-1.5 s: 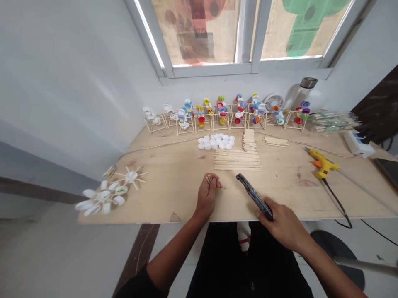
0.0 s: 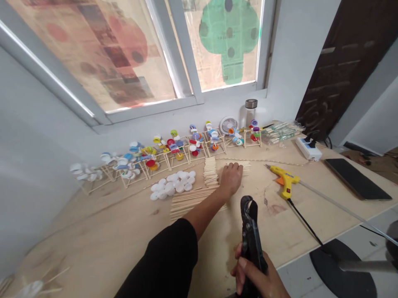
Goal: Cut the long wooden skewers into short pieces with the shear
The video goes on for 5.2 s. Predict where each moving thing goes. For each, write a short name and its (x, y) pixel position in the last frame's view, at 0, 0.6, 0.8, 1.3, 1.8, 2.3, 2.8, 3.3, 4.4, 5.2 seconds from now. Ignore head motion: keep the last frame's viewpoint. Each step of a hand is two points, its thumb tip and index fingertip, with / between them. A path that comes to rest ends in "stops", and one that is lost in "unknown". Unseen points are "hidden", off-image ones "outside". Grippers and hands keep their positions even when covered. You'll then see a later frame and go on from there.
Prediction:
long wooden skewer: hidden hidden hidden hidden hidden hidden hidden hidden (146, 254) (166, 226)
left hand: (240, 173)/(242, 172) (239, 178)/(244, 176) (226, 185)/(227, 185) (191, 196)/(193, 197) (190, 204)/(193, 202) (191, 200)/(194, 199) (190, 201)/(196, 198) (189, 201)/(196, 199) (158, 266)/(170, 262) (174, 237)/(182, 234)
right hand: (241, 254)/(235, 256) (239, 258)/(235, 258) (239, 257)/(235, 257) (237, 260)/(234, 258) (236, 263)/(234, 260) (236, 263)/(234, 258) (236, 263)/(234, 257) (235, 263)/(234, 257) (233, 268)/(234, 258) (235, 264)/(234, 258)

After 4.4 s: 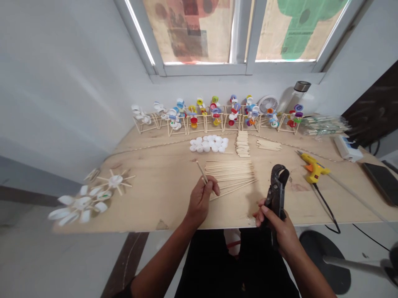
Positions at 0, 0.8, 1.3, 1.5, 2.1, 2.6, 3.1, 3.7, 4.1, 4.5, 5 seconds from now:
black shears: (276, 195) (276, 195) (276, 196) (276, 196) (276, 196) (276, 196) (276, 196) (274, 192) (261, 180) (258, 180) (266, 179)
long wooden skewer: (204, 175) (215, 164) (219, 158) (219, 158) (220, 160) (225, 166) (226, 165) (229, 165) (246, 186) (247, 199) (250, 198)
left hand: (213, 184)/(217, 187) (221, 173)/(225, 175) (226, 166)/(229, 167) (225, 164)/(227, 165) (226, 167)/(229, 168) (228, 175)/(232, 176) (230, 177)/(233, 179) (234, 182)/(235, 186) (247, 203)/(247, 209) (250, 208)/(251, 213) (252, 209)/(250, 218)
right hand: (262, 206)/(259, 204) (262, 205)/(259, 204) (262, 206)/(259, 204) (262, 207)/(259, 205) (262, 206)/(259, 204) (262, 206)/(259, 204) (262, 206)/(259, 204) (259, 203)/(258, 202) (249, 197)/(249, 190) (248, 199)/(250, 191) (249, 198)/(251, 194)

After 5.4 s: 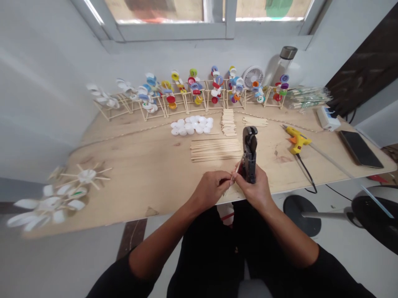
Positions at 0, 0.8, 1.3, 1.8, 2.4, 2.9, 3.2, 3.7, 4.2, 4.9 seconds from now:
black shears: (249, 155) (258, 163) (249, 166) (242, 173) (239, 174) (239, 174) (241, 174) (241, 175) (241, 175) (240, 172)
long wooden skewer: (234, 176) (207, 161) (210, 155) (218, 158) (238, 153) (235, 156) stops
left hand: (233, 182)/(234, 188) (211, 170)/(212, 169) (212, 169)/(211, 174) (211, 171)/(199, 178) (211, 168)/(207, 170) (212, 165)/(211, 171) (214, 166)/(211, 169) (216, 168)/(211, 168) (216, 167)/(212, 168) (215, 163)/(210, 166)
right hand: (234, 174)/(236, 169) (242, 179)/(244, 171) (243, 182)/(242, 174) (240, 190)/(237, 182) (234, 191)/(232, 187) (233, 191)/(232, 188) (234, 191)/(233, 188) (233, 192)/(233, 190) (234, 192)/(233, 190) (234, 187)/(238, 193)

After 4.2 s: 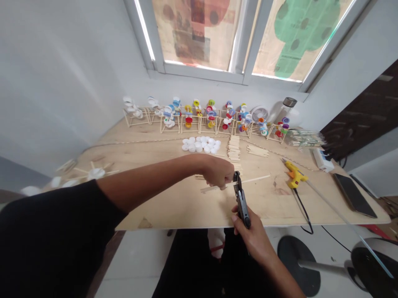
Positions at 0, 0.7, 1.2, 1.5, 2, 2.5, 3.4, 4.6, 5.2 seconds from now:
black shears: (242, 199) (241, 196) (241, 191) (237, 193) (236, 194) (235, 195) (232, 193) (231, 195) (230, 197)
long wooden skewer: (241, 182) (240, 180) (243, 174) (239, 175) (239, 175) (238, 176) (236, 176) (234, 178) (234, 178)
left hand: (221, 188)/(219, 188) (221, 183)/(217, 185) (224, 177)/(226, 178) (226, 180)/(229, 177) (227, 180)/(231, 178) (225, 181)/(230, 179) (225, 180)/(229, 177) (223, 184)/(227, 180) (223, 185)/(227, 182)
right hand: (233, 216)/(232, 214) (233, 211)/(236, 218) (234, 203)/(235, 210) (230, 203)/(232, 209) (230, 205)/(230, 210) (228, 208)/(230, 210) (228, 205)/(230, 209) (228, 208)/(230, 211) (228, 209)/(230, 214)

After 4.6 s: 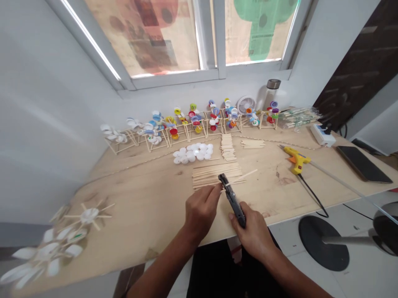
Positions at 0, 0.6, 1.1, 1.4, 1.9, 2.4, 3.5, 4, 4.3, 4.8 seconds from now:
left hand: (220, 193)/(223, 187) (219, 195)/(223, 190) (220, 197)/(221, 201) (221, 195)/(216, 208) (221, 196)/(218, 206) (220, 197)/(224, 192) (221, 196)/(216, 208) (220, 198)/(224, 194) (221, 196)/(217, 208) (221, 192)/(215, 206)

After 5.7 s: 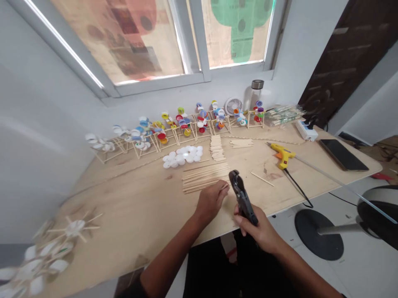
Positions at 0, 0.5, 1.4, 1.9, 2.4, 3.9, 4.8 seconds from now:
black shears: (243, 199) (278, 193) (276, 192) (274, 191) (274, 191) (273, 189) (267, 186)
long wooden skewer: (224, 188) (227, 182) (232, 173) (228, 180) (230, 185) (232, 183) (235, 205)
short wooden skewer piece: (262, 179) (266, 181) (236, 171) (231, 178) (232, 185) (236, 183) (241, 206)
left hand: (227, 189)/(228, 193) (263, 184)/(260, 183) (236, 174)/(239, 172) (234, 181)/(237, 183) (236, 187)/(239, 189) (240, 184)/(243, 186) (248, 205)/(250, 192)
right hand: (236, 215)/(235, 214) (265, 202)/(260, 200) (264, 202)/(260, 199) (263, 203)/(259, 199) (262, 203)/(258, 201) (262, 202)/(257, 199) (255, 202)/(253, 198)

